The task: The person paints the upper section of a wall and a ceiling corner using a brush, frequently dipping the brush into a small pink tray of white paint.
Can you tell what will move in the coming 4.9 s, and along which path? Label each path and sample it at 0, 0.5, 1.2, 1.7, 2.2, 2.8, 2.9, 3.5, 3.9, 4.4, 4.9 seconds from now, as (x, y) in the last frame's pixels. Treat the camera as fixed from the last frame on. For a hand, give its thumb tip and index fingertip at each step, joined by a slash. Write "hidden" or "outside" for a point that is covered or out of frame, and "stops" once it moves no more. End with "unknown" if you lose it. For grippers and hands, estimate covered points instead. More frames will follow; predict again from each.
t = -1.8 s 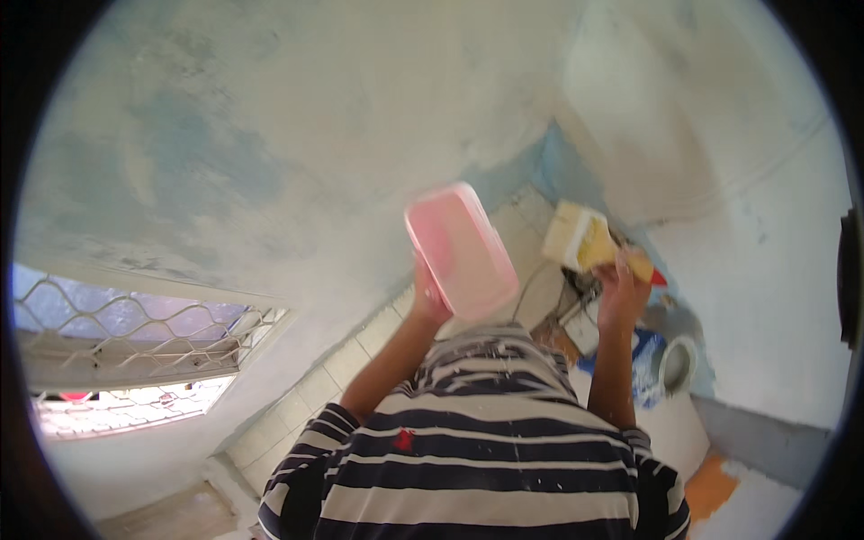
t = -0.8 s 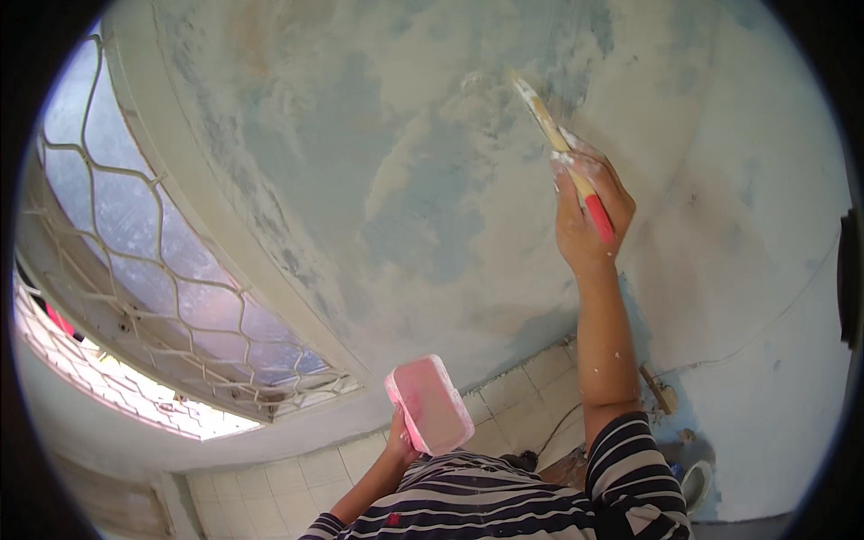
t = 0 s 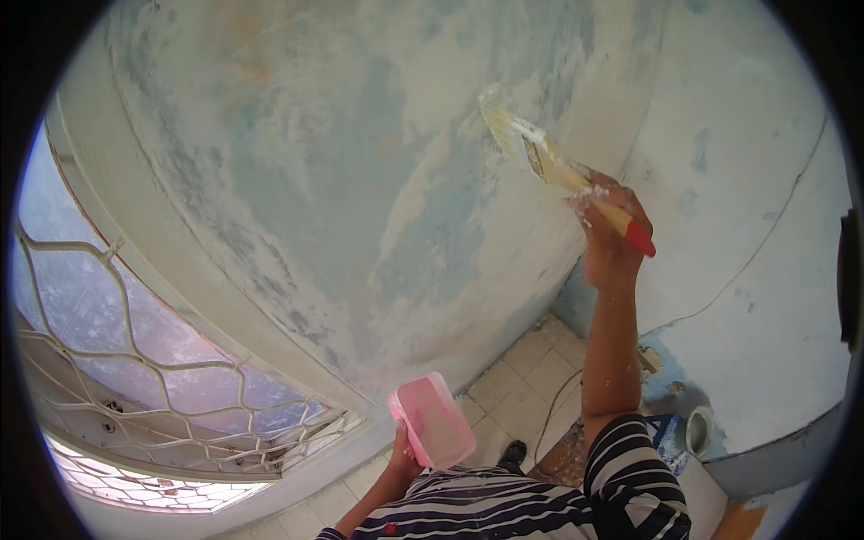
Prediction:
pink plastic paint tray: (432, 421) (441, 414) (454, 404) (557, 342) (610, 314) (613, 283) (615, 280) (622, 282) (620, 295) (607, 323) (553, 357)
wide paintbrush with red-tipped wooden handle: (563, 173) (554, 161) (584, 272) (625, 339) (661, 309) (668, 295) (668, 295) (670, 303) (671, 311) (659, 316) (607, 347)
right hand: (579, 205)/(589, 194) (572, 190)/(577, 180) (611, 285)/(613, 274) (644, 338)/(647, 327) (663, 313)/(668, 307) (671, 299)/(681, 296) (669, 299)/(680, 297) (672, 314)/(682, 311) (684, 320)/(690, 315) (678, 319)/(677, 311) (632, 345)/(632, 336)

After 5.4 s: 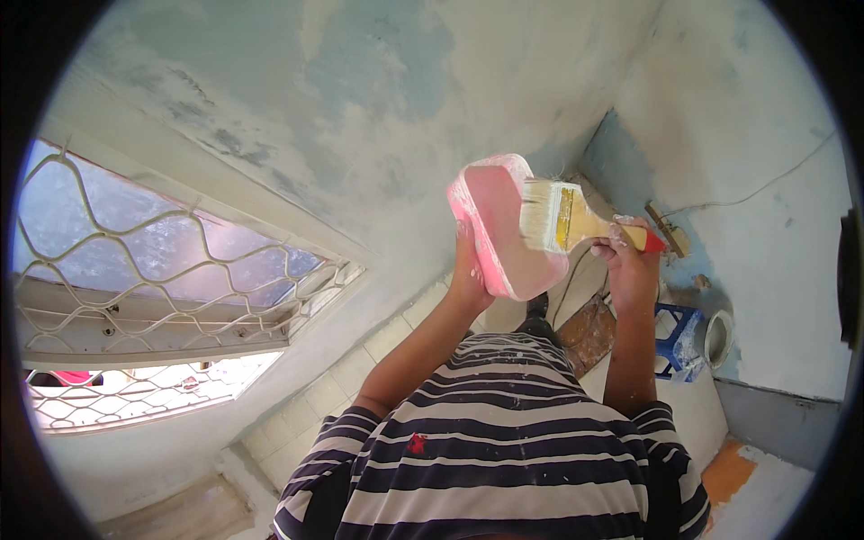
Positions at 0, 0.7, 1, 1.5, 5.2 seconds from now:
pink plastic paint tray: (504, 225) (475, 222) (463, 227) (456, 229) hidden
wide paintbrush with red-tipped wooden handle: (582, 223) (561, 212) (582, 183) (541, 213) hidden
left hand: (461, 220)/(501, 201) (428, 220)/(469, 196) (415, 225)/(460, 202) (418, 225)/(460, 205) unknown
right hand: (615, 227)/(620, 216) (597, 219)/(601, 205) (621, 207)/(622, 192) (572, 212)/(578, 201) unknown

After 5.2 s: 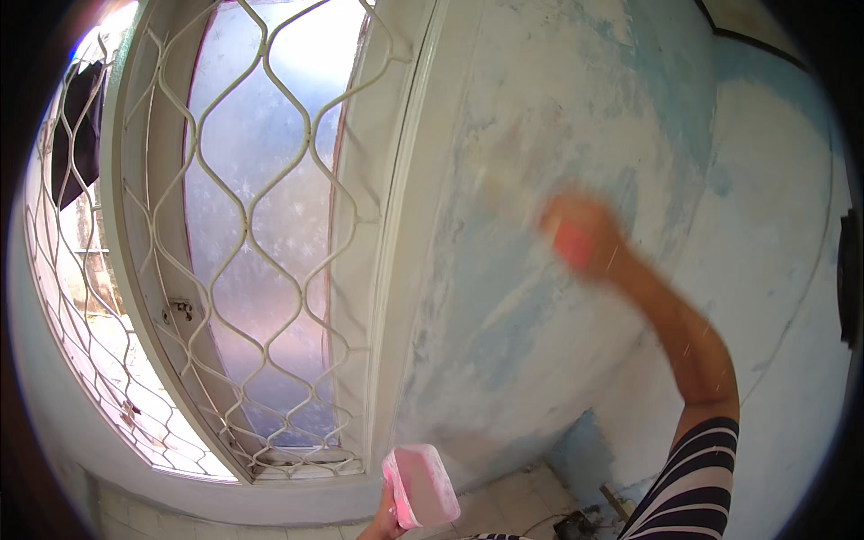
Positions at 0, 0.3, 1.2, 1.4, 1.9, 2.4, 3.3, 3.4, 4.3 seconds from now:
pink plastic paint tray: hidden hidden (442, 488) (455, 486) (518, 473) (591, 448) (642, 390) (642, 389) (654, 381)
wide paintbrush with red-tipped wooden handle: (537, 209) (552, 224) (510, 452) (540, 465) (584, 474) (649, 450) (673, 394) (674, 390) (682, 389)
right hand: (553, 230)/(545, 222) (574, 220)/(569, 210) (517, 471)/(520, 467) (555, 475)/(558, 470) (602, 482)/(604, 478) (660, 461)/(663, 457) (682, 401)/(688, 395) (681, 396)/(687, 390) (682, 393)/(690, 388)

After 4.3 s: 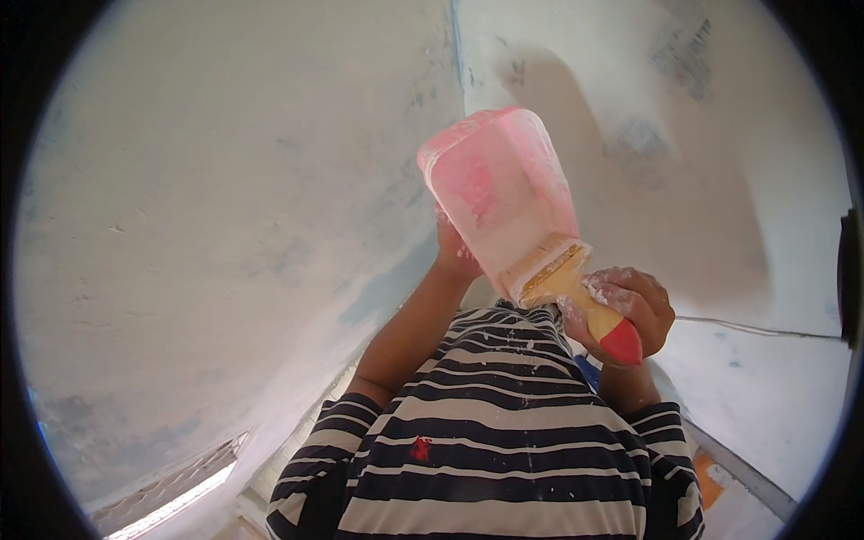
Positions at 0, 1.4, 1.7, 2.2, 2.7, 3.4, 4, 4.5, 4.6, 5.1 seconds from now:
pink plastic paint tray: (499, 202) (494, 192) (508, 201) (486, 201) (487, 204) (480, 205) (477, 225) (480, 213) (486, 220) (563, 283)
wide paintbrush with red-tipped wooden handle: (567, 285) (555, 251) (567, 246) (547, 256) (541, 251) (564, 246) (565, 233) (562, 228) (585, 204) hidden
left hand: (437, 198)/(488, 164) (432, 194)/(489, 180) (445, 198)/(510, 190) (418, 214)/(459, 190) (426, 219)/(468, 195) (442, 214)/(469, 197) (441, 226)/(470, 209) (446, 212)/(475, 197) (449, 215)/(478, 201) (533, 276)/(564, 259)
right hand: (562, 302)/(595, 295) (579, 269)/(598, 262) (596, 265)/(614, 255) (557, 267)/(581, 255) (553, 265)/(574, 253) (590, 250)/(595, 236) (572, 248)/(585, 240) (571, 239)/(583, 229) (595, 218)/(610, 209) unknown

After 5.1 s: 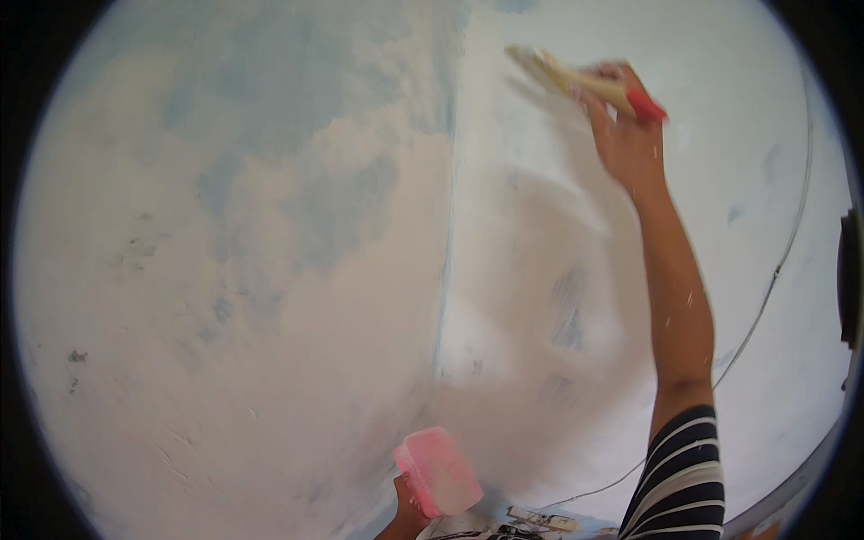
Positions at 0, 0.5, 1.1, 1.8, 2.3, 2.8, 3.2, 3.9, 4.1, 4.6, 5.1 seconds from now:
pink plastic paint tray: (437, 471) (601, 499) (438, 462) (415, 471) (419, 471) (415, 467) (410, 464) (410, 453) (408, 451) (408, 462) (412, 462)
wide paintbrush with red-tipped wooden handle: (585, 82) (653, 328) (560, 53) (558, 159) (495, 353) (492, 392) (564, 270) (520, 430) (511, 426) (479, 427) (497, 388)
left hand: (409, 467)/(437, 456) (582, 491)/(595, 473) (411, 457)/(438, 449) (391, 463)/(413, 457) (392, 463)/(414, 456) (388, 460)/(414, 452) (379, 456)/(406, 447) (373, 451)/(399, 438) (372, 450)/(398, 438) (375, 464)/(398, 453) (378, 461)/(401, 452)
right hand: (587, 95)/(592, 83) (662, 331)/(653, 327) (558, 42)/(565, 35) (558, 187)/(564, 173) (506, 353)/(500, 348) (499, 398)/(490, 392) (569, 293)/(564, 280) (523, 444)/(512, 431) (522, 441)/(517, 431) (490, 442)/(474, 428) (505, 402)/(498, 389)

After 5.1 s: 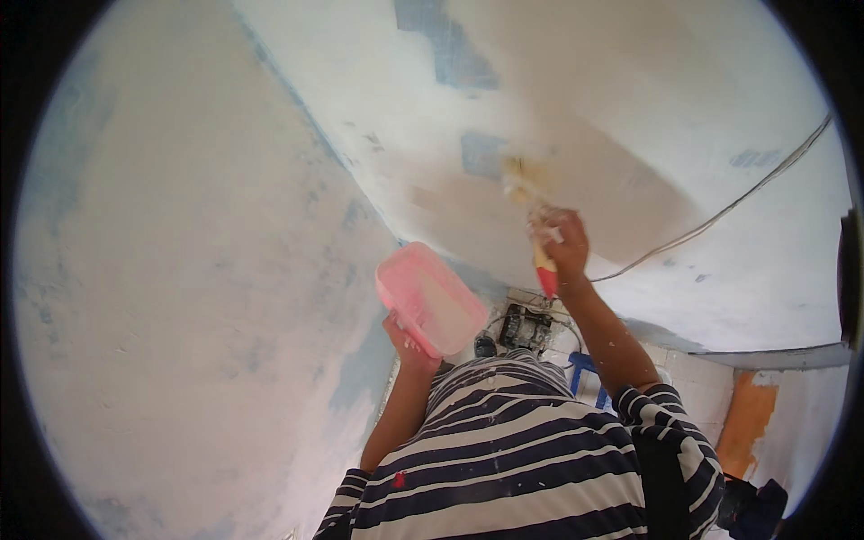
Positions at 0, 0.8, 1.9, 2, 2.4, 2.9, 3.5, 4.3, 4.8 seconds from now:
wide paintbrush with red-tipped wooden handle: (535, 217) (559, 230) (611, 213) (569, 235) (724, 185) (732, 165) (649, 233) (548, 282) (467, 291)
left hand: (393, 309)/(415, 287) (398, 306)/(426, 291) (400, 308)/(429, 293) (400, 309)/(429, 295) (396, 309)/(426, 294) (401, 309)/(430, 294) (411, 300)/(437, 284) (393, 307)/(415, 293) (388, 306)/(416, 281)
right hand: (542, 234)/(538, 223) (575, 248)/(563, 227) (610, 235)/(609, 221) (582, 250)/(573, 231) (705, 194)/(710, 186) (727, 183)/(733, 171) (636, 230)/(642, 220) (560, 292)/(568, 274) (466, 298)/(469, 289)

